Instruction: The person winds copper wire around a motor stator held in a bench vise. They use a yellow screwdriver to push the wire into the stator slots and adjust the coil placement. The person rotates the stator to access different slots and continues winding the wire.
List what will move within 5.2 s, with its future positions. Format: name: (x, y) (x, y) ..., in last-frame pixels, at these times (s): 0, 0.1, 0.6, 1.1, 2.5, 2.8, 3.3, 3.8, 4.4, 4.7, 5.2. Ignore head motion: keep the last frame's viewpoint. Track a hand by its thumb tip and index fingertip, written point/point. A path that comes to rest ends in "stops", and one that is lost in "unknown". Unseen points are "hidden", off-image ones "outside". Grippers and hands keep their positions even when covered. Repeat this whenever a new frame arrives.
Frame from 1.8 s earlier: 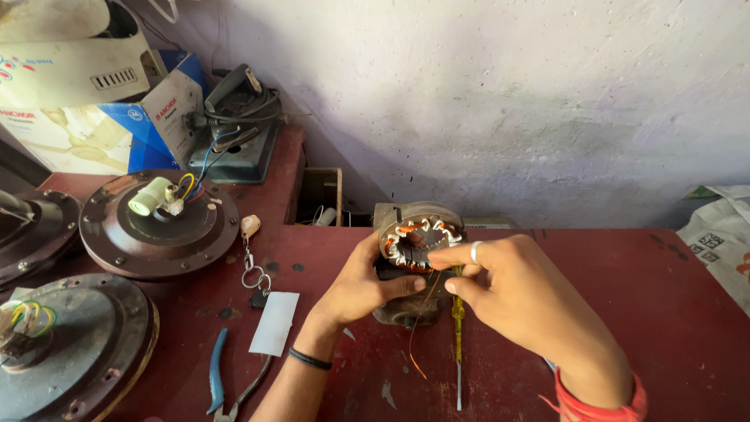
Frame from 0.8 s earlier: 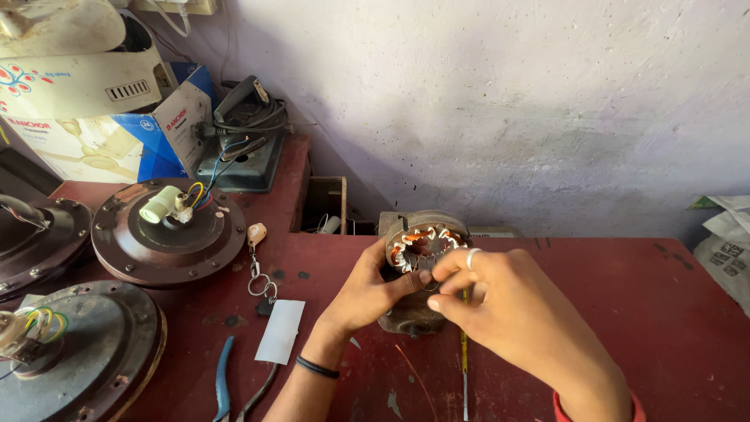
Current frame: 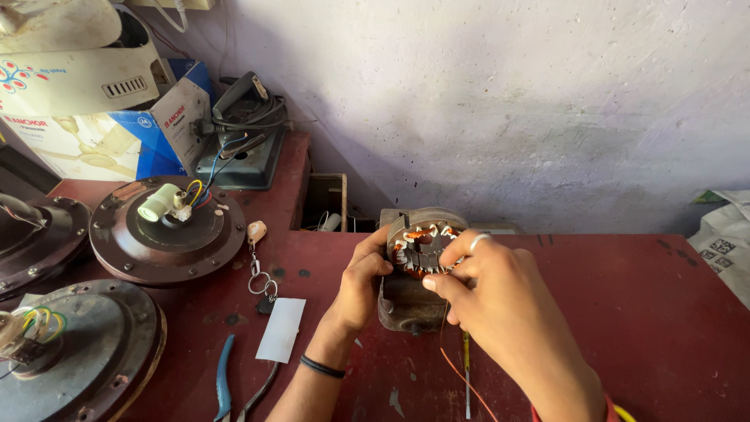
copper wire: (444, 349) (445, 348) (432, 352) (443, 358) (448, 357) (458, 367) (464, 366) (421, 309) (423, 317) (415, 362) (413, 370)
left hand: (384, 264)/(420, 234) (384, 266)/(419, 234) (385, 265)/(418, 232) (382, 263)/(421, 228) (388, 266)/(426, 230) (388, 267)/(427, 242) (398, 267)/(422, 246) (439, 287)/(431, 246) (435, 271)/(434, 249) (438, 281)/(433, 240) (440, 289)/(434, 241)
right hand: (431, 278)/(451, 266) (427, 276)/(434, 269) (428, 287)/(435, 269) (434, 287)/(442, 276) (420, 268)/(425, 253) (426, 281)/(428, 262) (420, 305)/(428, 289) (430, 336)/(429, 324) (442, 362)/(453, 364) (435, 356)/(436, 349) (459, 280)/(473, 248)

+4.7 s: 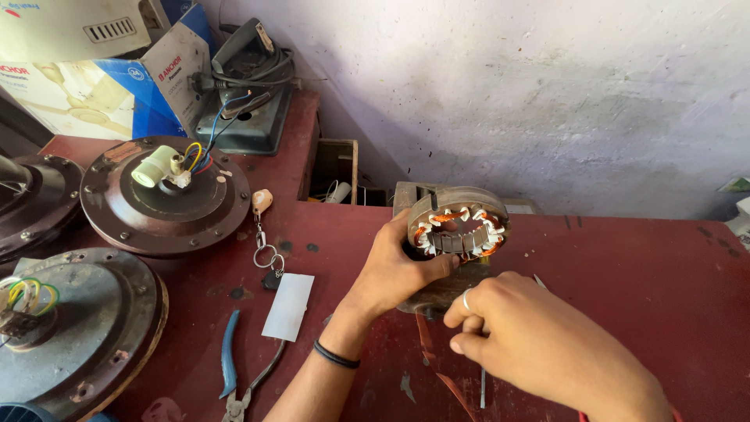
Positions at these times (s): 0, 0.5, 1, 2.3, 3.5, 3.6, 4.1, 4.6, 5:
copper wire: (428, 348) (424, 354) (419, 351) (421, 354) (409, 351) (410, 354) (497, 399) (501, 381) (501, 385)
left hand: (456, 263)/(452, 219) (457, 272)/(453, 221) (446, 269)/(445, 222) (450, 262)/(451, 217) (441, 263)/(445, 229) (442, 261)/(446, 226) (409, 261)/(442, 232) (412, 258)/(435, 226) (424, 261)/(438, 221)
right hand: (450, 344)/(450, 336) (478, 264)/(495, 229) (456, 264)/(446, 233) (461, 265)/(450, 233) (412, 308)/(431, 306) (412, 300)/(429, 298) (422, 299)/(436, 288) (446, 280)/(457, 280) (443, 290)/(450, 292)

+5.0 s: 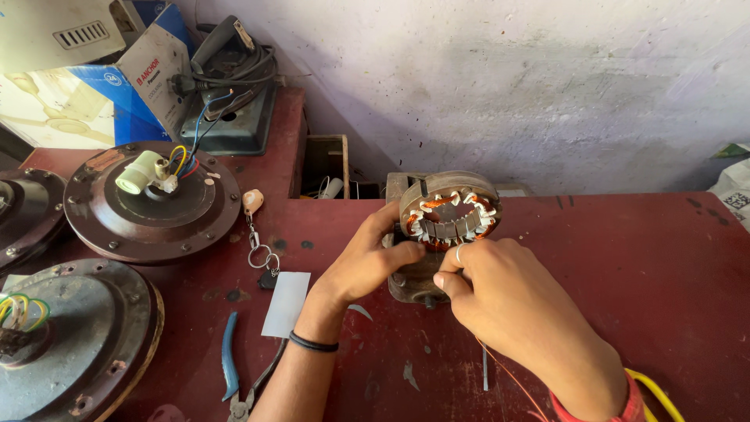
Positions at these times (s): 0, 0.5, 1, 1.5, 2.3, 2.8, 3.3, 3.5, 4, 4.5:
copper wire: (504, 368) (438, 287) (419, 310) (421, 320) (419, 317) (422, 321) (418, 325) (410, 322) stops
yellow screwdriver: (485, 367) (485, 367) (485, 367) (485, 367) (658, 280) (605, 248) (609, 260) (612, 258) (608, 239) (556, 121)
left hand: (421, 251)/(432, 210) (450, 259)/(443, 206) (453, 256)/(446, 222) (446, 248)/(440, 210) (448, 247)/(444, 206) (450, 250)/(444, 209) (442, 247)/(441, 220) (438, 248)/(442, 221) (442, 248)/(440, 218) (442, 249)/(438, 204)
right hand: (441, 278)/(448, 280) (447, 324)/(451, 324) (431, 331)/(453, 338) (465, 316)/(497, 338) (536, 243)/(547, 234) (495, 238)/(498, 232) (515, 237)/(526, 234) (518, 236)/(527, 233) (518, 231)/(523, 230) (526, 131)/(524, 144)

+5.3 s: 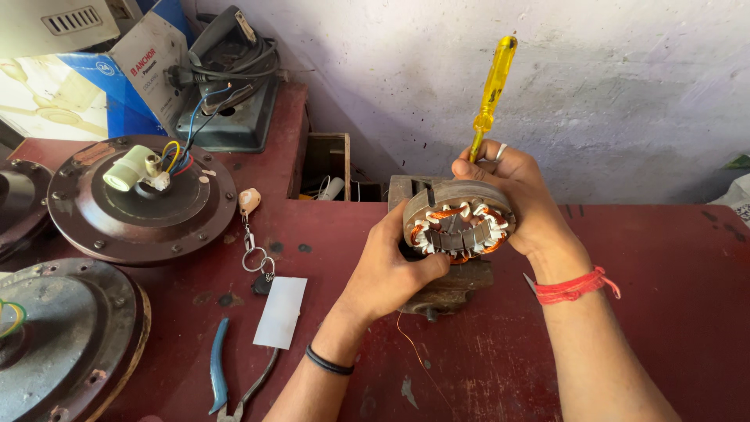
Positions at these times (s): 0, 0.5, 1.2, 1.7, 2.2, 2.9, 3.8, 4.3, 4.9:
copper wire: (411, 342) (415, 337) (422, 342) (421, 338) (431, 337) (430, 336) (420, 326) stops
yellow screwdriver: (489, 108) (495, 102) (471, 128) (475, 129) (480, 127) (460, 143) (534, 280) (512, 360) (512, 360)
left hand: (445, 260)/(443, 210) (450, 262)/(444, 217) (450, 263)/(452, 212) (451, 261)/(450, 214) (456, 265)/(451, 226) (459, 267)/(449, 230) (449, 258)/(447, 224) (454, 259)/(447, 219) (439, 254)/(444, 214)
right hand: (459, 163)/(461, 167) (462, 164)/(463, 166) (463, 165)/(452, 178) (471, 161)/(459, 173) (466, 178)/(461, 169) (473, 167)/(459, 178) (533, 311)/(545, 320) (491, 326)/(516, 314) (436, 308)/(424, 287)

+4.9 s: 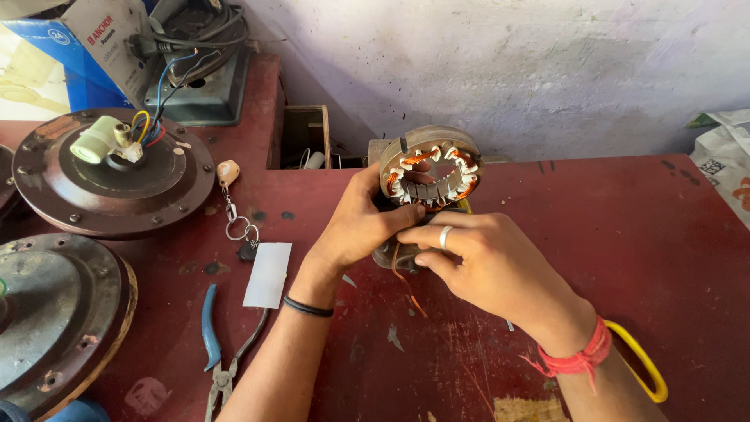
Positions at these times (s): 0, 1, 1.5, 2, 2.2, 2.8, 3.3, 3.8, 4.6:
copper wire: (401, 278) (507, 301) (472, 292) (484, 281) (485, 292) (460, 318) (451, 322) (467, 334) (439, 256)
left hand: (420, 212)/(423, 173) (433, 220)/(429, 177) (439, 225)/(429, 169) (439, 224)/(431, 174) (440, 222)/(429, 177) (397, 217)/(429, 169) (396, 209)/(425, 179) (429, 221)/(429, 181) (432, 224)/(426, 188)
right hand: (418, 261)/(407, 241) (481, 229)/(474, 208) (450, 210)/(429, 174) (475, 211)/(456, 176) (462, 244)/(462, 225) (433, 207)/(436, 197) (422, 218)/(429, 207) (431, 255)/(441, 236) (404, 314)/(407, 310)

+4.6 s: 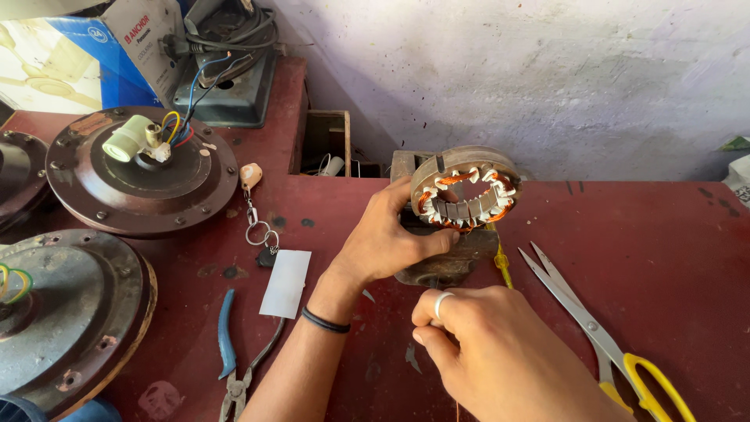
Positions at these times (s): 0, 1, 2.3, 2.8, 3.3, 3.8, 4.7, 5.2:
copper wire: (461, 275) (439, 412) (435, 250) (434, 253) (435, 302) (439, 292) (432, 309) (420, 317)
left hand: (455, 241)/(450, 204) (458, 244)/(455, 205) (438, 279)/(423, 300) (429, 328)/(410, 336) (434, 231)/(409, 172) (454, 232)/(453, 176) (447, 226)/(447, 187) (451, 221)/(448, 177)
right hand: (421, 332)/(424, 329) (400, 370)/(406, 353) (457, 236)/(457, 196) (458, 231)/(456, 195) (464, 232)/(449, 205) (464, 232)/(453, 196) (465, 229)/(461, 204) (463, 222)/(456, 196)

